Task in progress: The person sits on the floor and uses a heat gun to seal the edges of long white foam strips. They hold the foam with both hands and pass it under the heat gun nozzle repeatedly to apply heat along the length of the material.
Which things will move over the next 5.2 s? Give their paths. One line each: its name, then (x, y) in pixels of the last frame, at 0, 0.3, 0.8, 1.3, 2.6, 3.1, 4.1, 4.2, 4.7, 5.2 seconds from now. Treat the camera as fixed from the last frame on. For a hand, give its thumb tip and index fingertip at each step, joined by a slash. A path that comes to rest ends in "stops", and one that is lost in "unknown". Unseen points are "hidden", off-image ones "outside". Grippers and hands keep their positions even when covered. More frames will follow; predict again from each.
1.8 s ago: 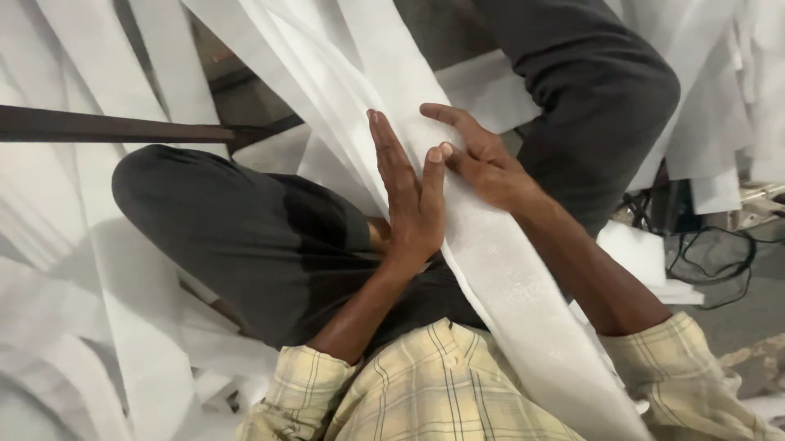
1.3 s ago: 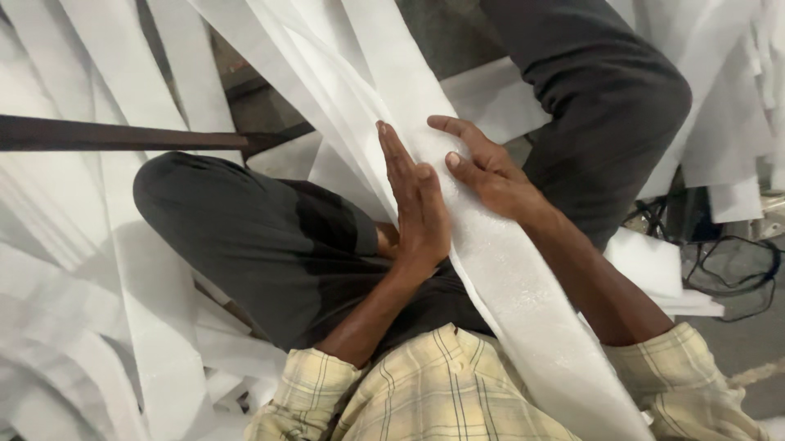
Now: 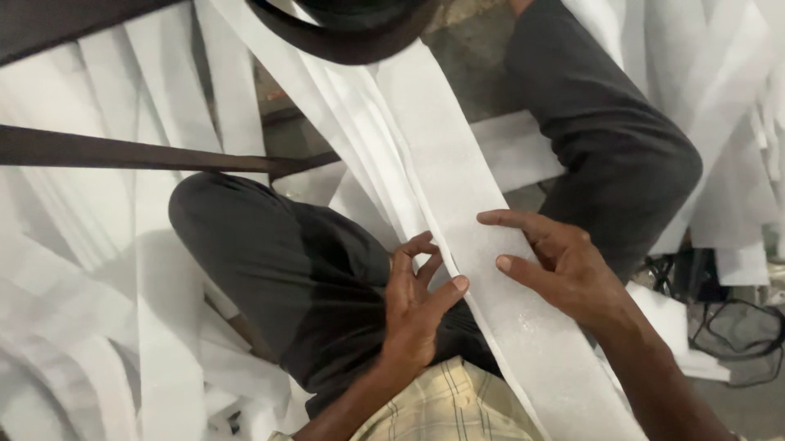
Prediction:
long white foam strips, joined along one edge: (472, 227) (469, 210) (449, 151) (472, 245) (450, 188) (439, 218) (479, 212) (482, 211) (475, 218) (448, 196)
left hand: (461, 282)/(435, 240) (441, 255)/(420, 229) (364, 120)/(360, 102) (425, 257)/(430, 233) (312, 109)/(360, 90) (378, 202)/(409, 178) (448, 220)/(462, 191) (443, 220)/(447, 186) (414, 198)/(436, 176) (409, 205)/(408, 169)
right hand: (500, 265)/(486, 221) (487, 233)/(475, 186) (425, 79)/(431, 59) (482, 224)/(463, 167) (598, 352)/(644, 268) (633, 365)/(610, 299) (780, 347)/(668, 282) (723, 423)/(652, 321) (585, 418)/(602, 321) (538, 383)/(561, 283)

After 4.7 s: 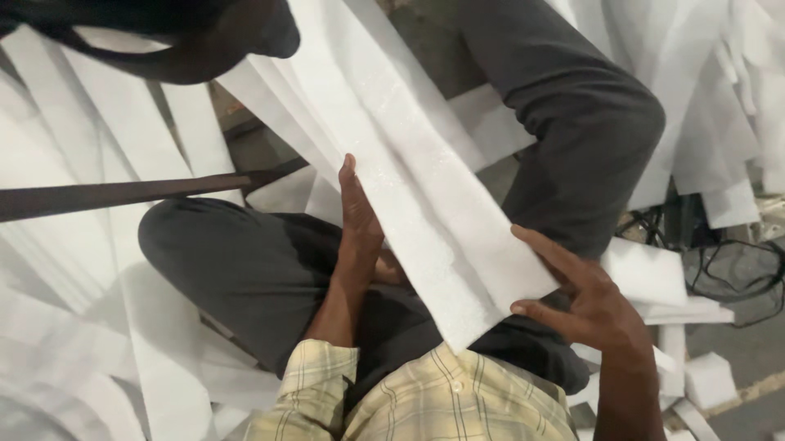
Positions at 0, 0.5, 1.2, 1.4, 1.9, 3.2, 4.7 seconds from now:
long white foam strips, joined along one edge: (402, 165) (370, 149) (305, 103) (276, 99) (352, 134) (392, 138) (470, 241)
left hand: (349, 159)/(375, 140) (345, 165)/(341, 135) (221, 130)/(319, 94) (150, 87)/(270, 28) (310, 192)/(395, 164) (359, 229)/(436, 211) (493, 299)/(436, 239)
right hand: (513, 313)/(521, 231) (465, 288)/(473, 202) (359, 160)/(353, 64) (314, 115)/(301, 1) (423, 243)/(434, 156) (477, 252)/(487, 192) (488, 242)/(469, 216)

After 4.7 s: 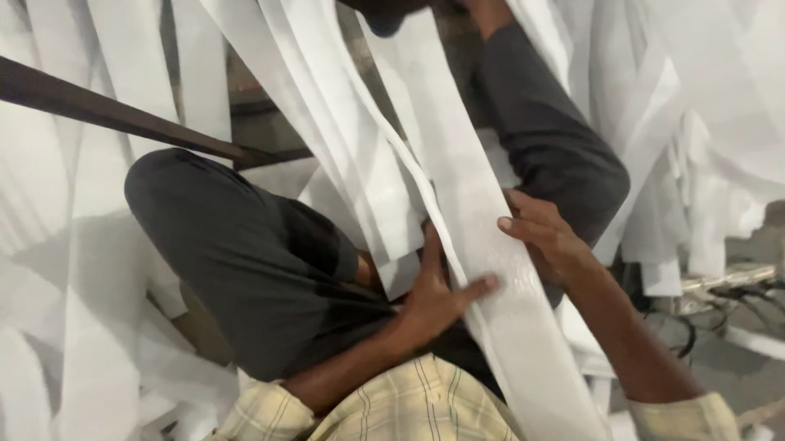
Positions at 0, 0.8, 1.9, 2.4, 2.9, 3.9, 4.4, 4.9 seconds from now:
long white foam strips, joined along one edge: (478, 220) (493, 242) (506, 238) (496, 226) (482, 224) (457, 210) (440, 185) (461, 145)
left hand: (495, 277)/(440, 217) (477, 267)/(426, 203) (491, 282)/(440, 205) (492, 274)/(442, 201) (484, 270)/(437, 202) (457, 247)/(414, 195) (369, 213)/(367, 124) (326, 23)/outside
right hand: (501, 221)/(479, 200) (517, 229)/(502, 204) (528, 251)/(519, 213) (519, 250)/(511, 213) (504, 250)/(496, 213) (474, 235)/(465, 210) (445, 183)/(436, 150) outside

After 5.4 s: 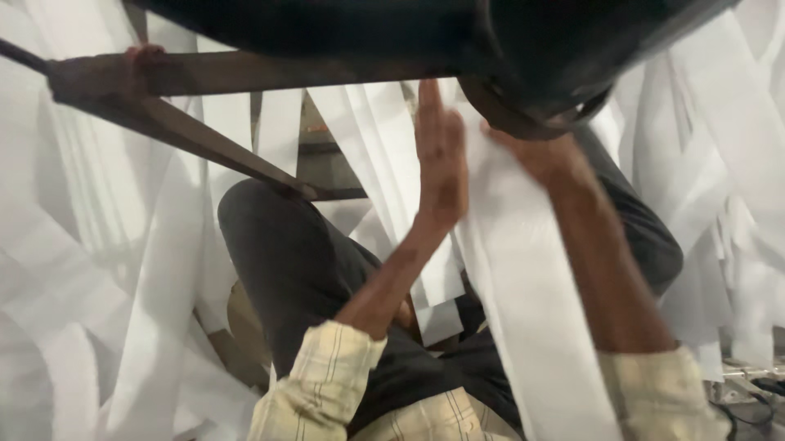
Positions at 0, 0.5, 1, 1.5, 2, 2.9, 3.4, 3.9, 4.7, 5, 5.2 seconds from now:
long white foam strips, joined along one edge: (515, 227) (483, 247) (485, 263) (558, 319) (602, 289) (702, 266) (649, 220) (633, 259) (604, 330) (609, 334) (603, 318)
left hand: (461, 121)/(442, 91) (487, 280)/(453, 235) (484, 327)/(456, 269) (458, 277)/(489, 284) (261, 289)/(252, 274) unknown
right hand: (486, 120)/(482, 91) (493, 275)/(486, 251) (492, 310)/(496, 286) (567, 400)/(608, 344) (612, 365)/(653, 312) (699, 339)/(711, 297) (651, 308)/(673, 269) (657, 326)/(664, 289) outside/(622, 418) (650, 375)/(650, 319) (653, 371)/(657, 305)

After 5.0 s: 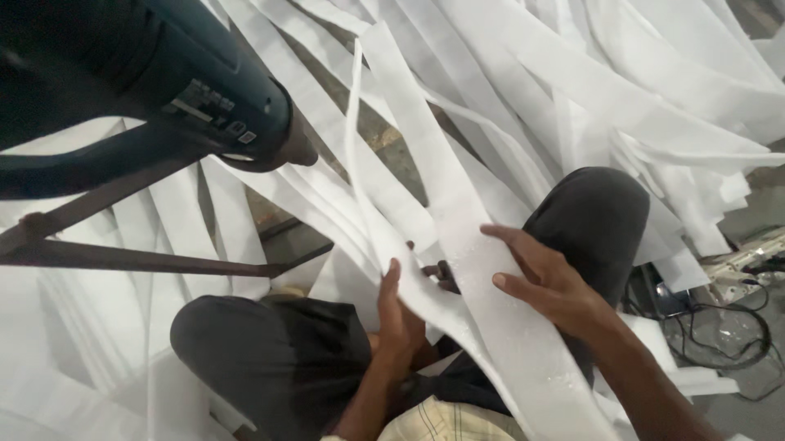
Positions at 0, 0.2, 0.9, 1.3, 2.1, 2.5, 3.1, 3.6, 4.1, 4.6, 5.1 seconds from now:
long white foam strips, joined along one edge: (472, 263) (449, 251) (458, 263) (455, 261) (445, 250) (427, 241) (429, 203) (420, 198) (446, 238) (438, 233) (428, 212)
left hand: (395, 261)/(410, 243) (377, 248)/(371, 230) (436, 278)/(415, 251) (435, 275)/(411, 250) (437, 277)/(409, 250) (417, 269)/(388, 241) (331, 214)/(343, 168) (334, 165)/(326, 140) (410, 211)/(376, 190) (399, 221)/(368, 198) (365, 220)/(360, 198)
right hand: (495, 280)/(486, 232) (482, 273)/(467, 215) (477, 258)/(463, 224) (476, 271)/(463, 235) (466, 263)/(452, 228) (442, 251)/(431, 219) (396, 168)/(384, 137) (364, 144)/(362, 122) (419, 207)/(409, 178) (431, 209)/(425, 181) (395, 144)/(395, 150)

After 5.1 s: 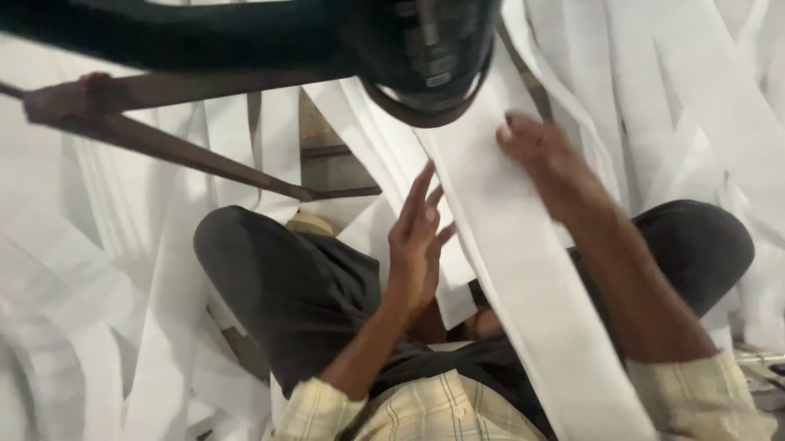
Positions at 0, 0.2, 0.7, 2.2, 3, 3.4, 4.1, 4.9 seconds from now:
long white foam strips, joined along one edge: (503, 220) (508, 206) (526, 233) (518, 221) (544, 300) (536, 289) (550, 279) (546, 279)
left hand: (431, 207)/(426, 171) (419, 138)/(416, 105) (498, 227)/(481, 193) (493, 197)/(481, 168) (512, 267)/(482, 224) (514, 259)/(483, 212) (522, 273)/(488, 223) (515, 271)/(491, 227)
right hand: (499, 128)/(489, 130) (490, 32)/(460, 52) (534, 150)/(516, 157) (531, 211)/(527, 206) (560, 264)/(539, 241) (548, 238)/(544, 193) (550, 233)/(550, 195) (539, 232)/(545, 199)

